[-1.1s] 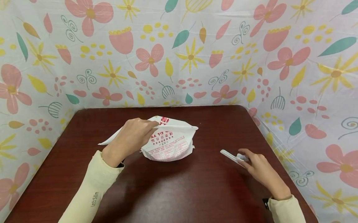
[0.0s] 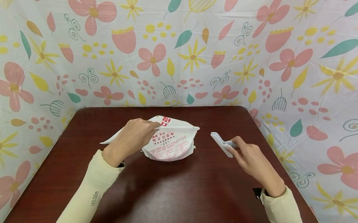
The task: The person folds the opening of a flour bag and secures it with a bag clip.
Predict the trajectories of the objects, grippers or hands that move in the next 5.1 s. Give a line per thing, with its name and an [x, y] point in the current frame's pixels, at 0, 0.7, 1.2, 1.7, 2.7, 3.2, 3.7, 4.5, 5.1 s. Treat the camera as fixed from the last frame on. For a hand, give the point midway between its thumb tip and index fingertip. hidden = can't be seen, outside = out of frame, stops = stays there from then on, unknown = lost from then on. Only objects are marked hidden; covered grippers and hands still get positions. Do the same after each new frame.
white and blue bag clip: [223, 144] [202, 122] [191, 119] [188, 122] [181, 124] [175, 129] stops
right hand: [234, 147] [216, 127] [205, 123] [202, 126] [193, 129] [190, 132] stops

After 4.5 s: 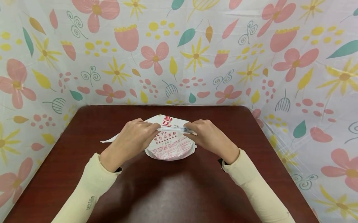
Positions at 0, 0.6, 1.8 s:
white flour bag with red print: [169, 138] [169, 138] [161, 136]
left hand: [161, 132] [162, 133] [162, 154]
right hand: [191, 133] [192, 134] [191, 147]

